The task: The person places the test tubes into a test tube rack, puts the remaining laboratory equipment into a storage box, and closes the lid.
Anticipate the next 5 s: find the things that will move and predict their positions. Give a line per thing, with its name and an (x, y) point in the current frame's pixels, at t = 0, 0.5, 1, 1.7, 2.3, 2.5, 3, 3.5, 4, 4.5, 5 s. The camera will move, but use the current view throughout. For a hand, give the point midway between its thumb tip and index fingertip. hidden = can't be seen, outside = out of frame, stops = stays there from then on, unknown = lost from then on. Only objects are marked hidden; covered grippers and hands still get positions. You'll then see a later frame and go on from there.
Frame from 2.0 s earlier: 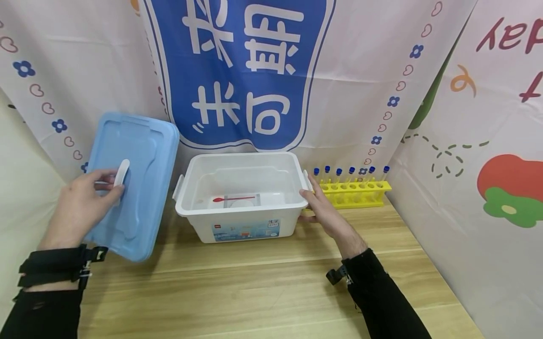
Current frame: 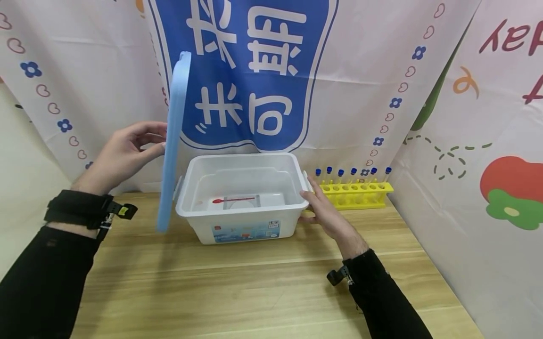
blue storage box lid with white handle: (174, 139) (182, 137) (209, 146) (231, 165) (236, 176) (237, 181) (237, 186) stops
left hand: (163, 137) (172, 134) (193, 142) (218, 156) (229, 168) (231, 172) (234, 177) (230, 179) (207, 170) (181, 164) (158, 174)

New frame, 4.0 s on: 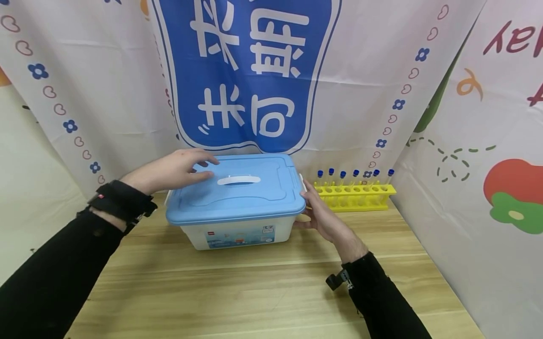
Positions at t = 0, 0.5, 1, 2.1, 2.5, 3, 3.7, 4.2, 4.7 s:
left hand: (209, 171) (183, 165) (161, 175) (166, 189) (166, 187) (172, 187) (175, 185) stops

